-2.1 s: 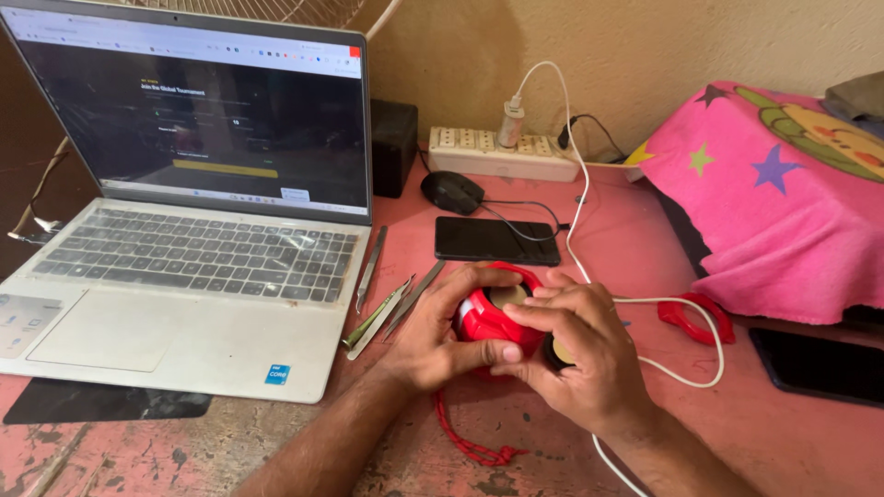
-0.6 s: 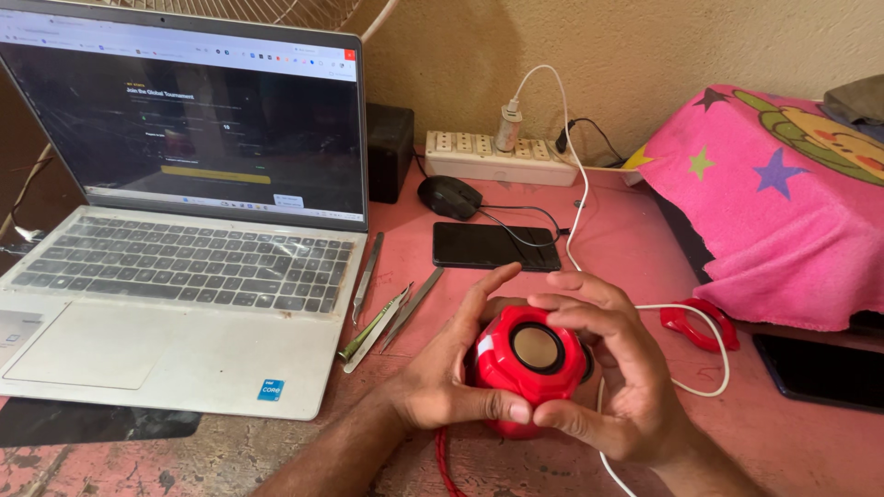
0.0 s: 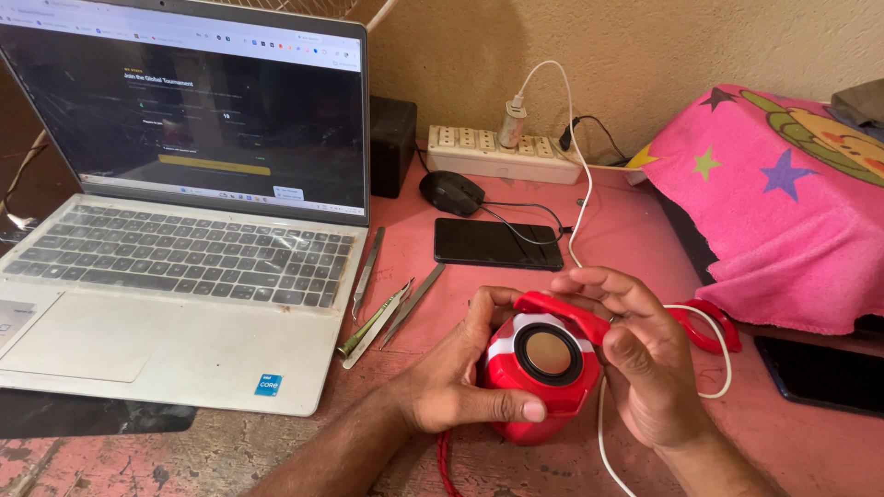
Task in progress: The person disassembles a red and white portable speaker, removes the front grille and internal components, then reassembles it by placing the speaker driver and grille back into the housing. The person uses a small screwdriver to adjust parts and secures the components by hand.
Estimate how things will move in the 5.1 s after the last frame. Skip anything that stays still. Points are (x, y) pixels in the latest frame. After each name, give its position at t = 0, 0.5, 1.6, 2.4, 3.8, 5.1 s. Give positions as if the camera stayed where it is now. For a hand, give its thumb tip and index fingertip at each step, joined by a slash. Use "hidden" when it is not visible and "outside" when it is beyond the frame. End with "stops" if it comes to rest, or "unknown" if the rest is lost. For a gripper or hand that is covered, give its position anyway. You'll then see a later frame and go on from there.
red plastic end ring: (569, 329) (548, 352) (551, 356) (552, 356) (543, 372) (560, 365)
left hand: (539, 413)/(532, 303) (537, 412)/(534, 315) (538, 423)/(534, 327) (550, 373)/(562, 315) (534, 344)/(558, 297) (550, 382)/(568, 324)
right hand: (616, 340)/(579, 275) (564, 418)/(551, 304) (568, 427)/(526, 329) (557, 278)/(531, 247) (522, 279)/(522, 226) (597, 420)/(500, 287)

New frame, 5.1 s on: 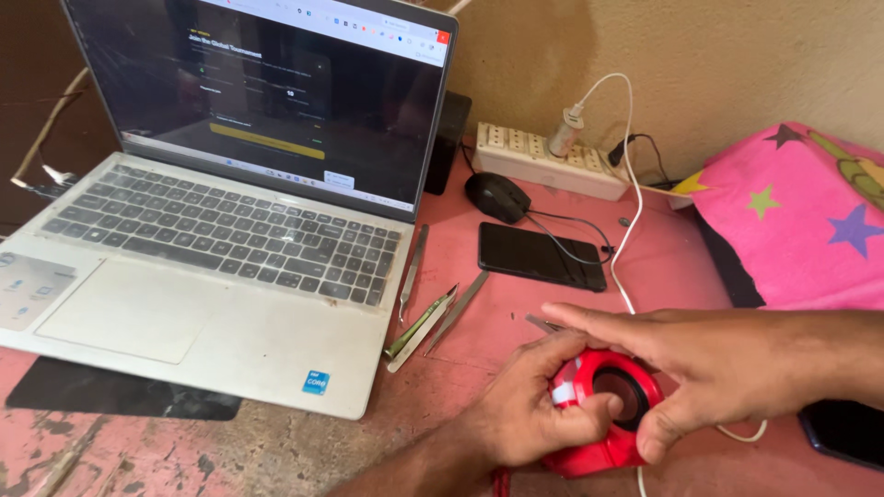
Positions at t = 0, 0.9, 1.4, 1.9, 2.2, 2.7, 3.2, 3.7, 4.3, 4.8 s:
red and white portable speaker: (597, 418) (604, 398) (605, 401) (610, 412) (601, 416) (605, 419) (602, 419) (550, 389) (556, 397) (576, 399)
red plastic end ring: hidden (592, 313) hidden hidden hidden (772, 348) (773, 326) (715, 363) (711, 388) (711, 388)
red plastic end ring: (735, 351) (735, 351) (735, 351) (735, 351) (735, 351) (735, 351) (735, 351) (735, 351) (716, 354) (723, 349)
left hand: (612, 415)/(626, 355) (633, 479)/(580, 343) (640, 451)/(581, 346) (608, 365)/(586, 348) (592, 352)/(584, 345) (572, 346)/(605, 349) (576, 353)/(604, 358) (536, 311)/(580, 332) (540, 323)/(584, 339) (572, 400)/(598, 346)
right hand: (656, 459)/(553, 305) (638, 454)/(585, 334) (640, 462)/(593, 339) (627, 468)/(586, 328) (630, 470)/(582, 332) (839, 390)/(684, 335) (748, 371)/(688, 326) (647, 412)/(663, 333) (716, 376)/(729, 358) (760, 338)/(720, 333)

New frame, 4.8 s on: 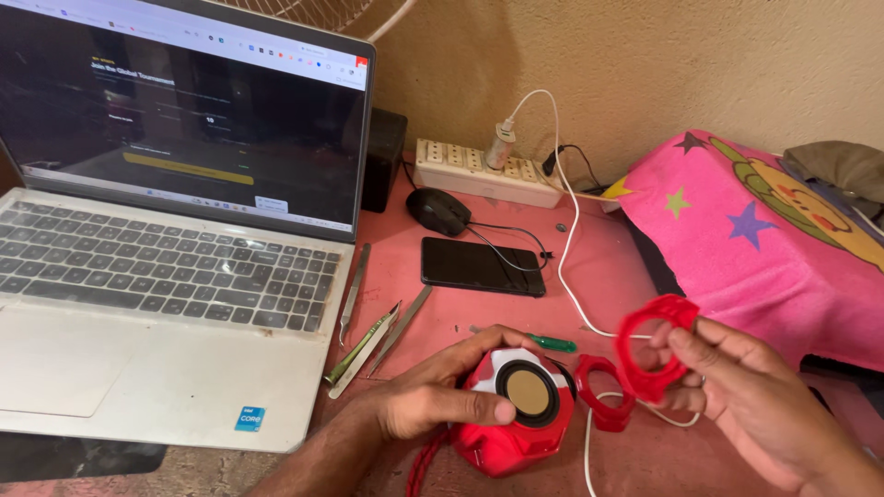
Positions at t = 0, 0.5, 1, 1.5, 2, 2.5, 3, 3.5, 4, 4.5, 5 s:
red and white portable speaker: (514, 411) (522, 432) (523, 432) (512, 436) (513, 435) (505, 440) (505, 435) (518, 424) (521, 394) (489, 405) (515, 376)
red plastic end ring: (655, 348) (571, 336) (562, 342) (538, 406) (523, 414) (521, 416) (521, 414) (516, 419) (519, 392) (502, 361) (486, 331)
left hand: (506, 414)/(535, 357) (517, 426)/(550, 353) (513, 422)/(546, 352) (498, 391)/(549, 360) (493, 414)/(550, 358) (489, 418)/(549, 369) (492, 426)/(546, 364) outside/(544, 367) (539, 461)/(533, 339) (525, 474)/(532, 336) (492, 387)/(496, 291)
right hand: (686, 335)/(653, 333) (612, 335)/(574, 327) (598, 348)/(571, 329) (578, 435)/(570, 407) (572, 484)/(555, 428) (566, 460)/(548, 430) (517, 481)/(536, 429) (539, 455)/(541, 421) (599, 420)/(564, 381) (470, 364)/(490, 260) (536, 451)/(556, 320)

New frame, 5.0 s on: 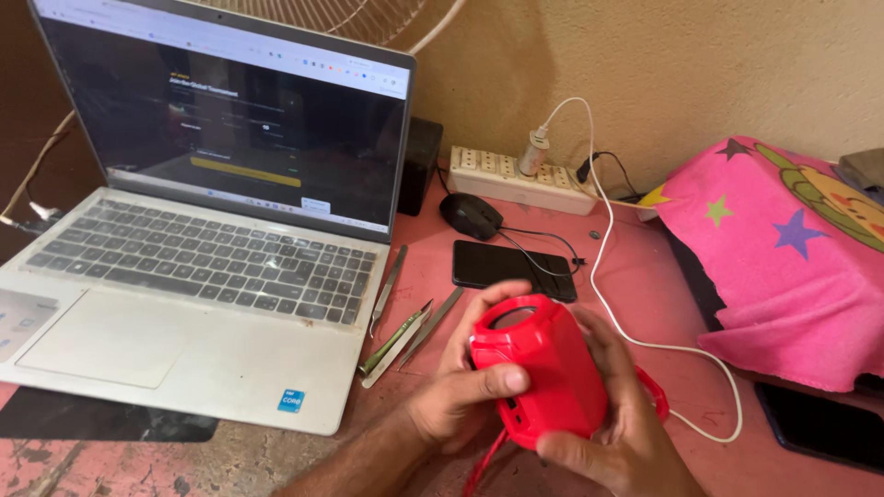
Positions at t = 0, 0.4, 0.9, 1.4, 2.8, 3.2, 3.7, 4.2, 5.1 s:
red and white portable speaker: (539, 373) (558, 383) (539, 399) (560, 429) (578, 443) (509, 385) (523, 400) stops
red plastic end ring: (653, 395) (653, 395) (653, 395) (670, 348) (609, 404) (632, 455) (614, 453) stops
red plastic end ring: (512, 319) (495, 380) hidden hidden hidden hidden hidden hidden hidden
black and gold speaker driver disc: hidden hidden hidden hidden hidden (587, 392) (581, 380) (543, 391) (538, 384)
left hand: (517, 380)/(521, 290) (532, 459)/(527, 299) outside/(556, 329) (520, 492)/(566, 370) outside/(575, 358) (494, 418)/(520, 316) (515, 469)/(532, 341) (530, 476)/(558, 350) (525, 474)/(550, 353)
right hand: (559, 447)/(581, 321) (564, 434)/(600, 304) (646, 359)/(649, 321) (636, 401)/(632, 322) (607, 449)/(582, 357) (632, 434)/(624, 427) (575, 391)/(590, 385) (560, 369)/(556, 367) (564, 386)/(568, 371)

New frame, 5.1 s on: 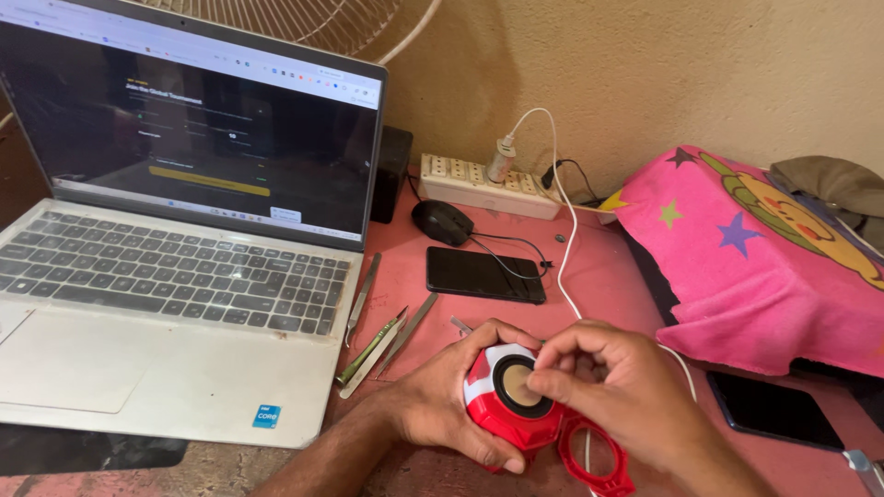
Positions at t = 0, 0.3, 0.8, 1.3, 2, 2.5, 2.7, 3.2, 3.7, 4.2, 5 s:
red and white portable speaker: (511, 400) (517, 400) (522, 415) (525, 419) (516, 416) (514, 415) (516, 412) (530, 416) (511, 421) (532, 417) (532, 338)
red plastic end ring: (594, 454) (594, 454) (629, 388) (541, 381) (516, 399) (516, 400) (521, 396) (528, 402) (515, 408) (539, 407) (592, 354)
black and gold speaker driver disc: (522, 385) (525, 384) (533, 400) (517, 403) (499, 394) (504, 398) (507, 395) (519, 402) (527, 406) (535, 410) hidden
left hand: (510, 473)/(530, 353) (512, 475)/(533, 347) outside/(545, 381) (503, 493)/(534, 322) (509, 493)/(552, 327) (507, 496)/(540, 311) (506, 487)/(539, 325) (522, 495)/(552, 363) (522, 486)/(544, 399) (523, 495)/(558, 361) (510, 383)/(491, 266)
right hand: (544, 385)/(548, 371) (592, 476)/(585, 379) (615, 355)/(614, 343) (560, 389)/(553, 378) (551, 481)/(549, 412) (541, 480)/(545, 425) (547, 474)/(548, 420) (564, 347)/(541, 328) (485, 364)/(471, 325) (629, 245)/(562, 214) (536, 406)/(576, 309)

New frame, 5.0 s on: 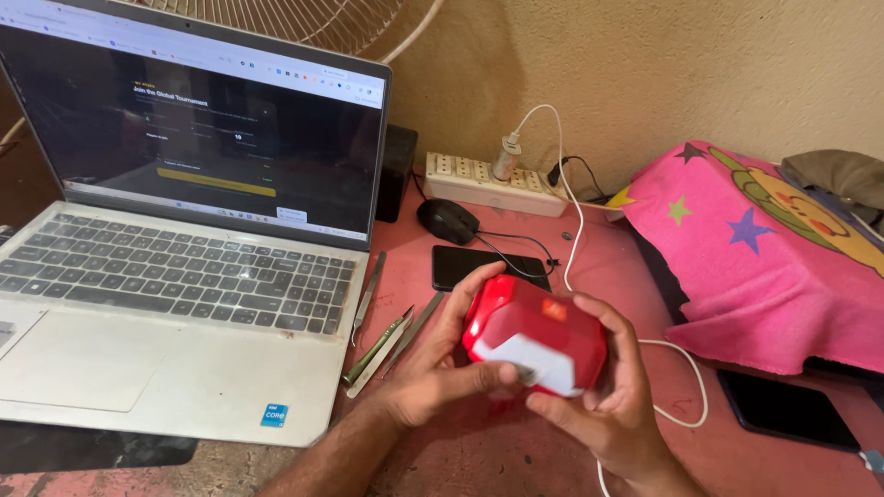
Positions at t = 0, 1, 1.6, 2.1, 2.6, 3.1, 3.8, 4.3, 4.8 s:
red and white portable speaker: (536, 338) (523, 381) (543, 382) (548, 385) (547, 378) (544, 377) (542, 380) (533, 375) (535, 379)
red plastic end ring: (594, 352) (486, 432) hidden hidden hidden hidden hidden (591, 389) (589, 389)
red plastic end ring: (479, 315) (550, 327) (554, 354) (548, 364) (545, 331) (514, 352) (499, 360) (478, 362) (484, 366)
left hand: (514, 382)/(495, 267) (475, 324)/(495, 310) (534, 406)/(534, 317) (511, 398)/(528, 314) (519, 377)/(505, 294) (519, 428)/(516, 315) (525, 424)/(521, 305) (468, 321)/(485, 402) (521, 394)/(507, 333)
right hand: (540, 406)/(581, 309) (535, 454)/(572, 317) (522, 452)/(595, 325) (525, 453)/(589, 329) (552, 441)/(581, 318) (533, 423)/(586, 357) (535, 428)/(596, 342) (617, 345)/(546, 362) (606, 350)/(534, 377)

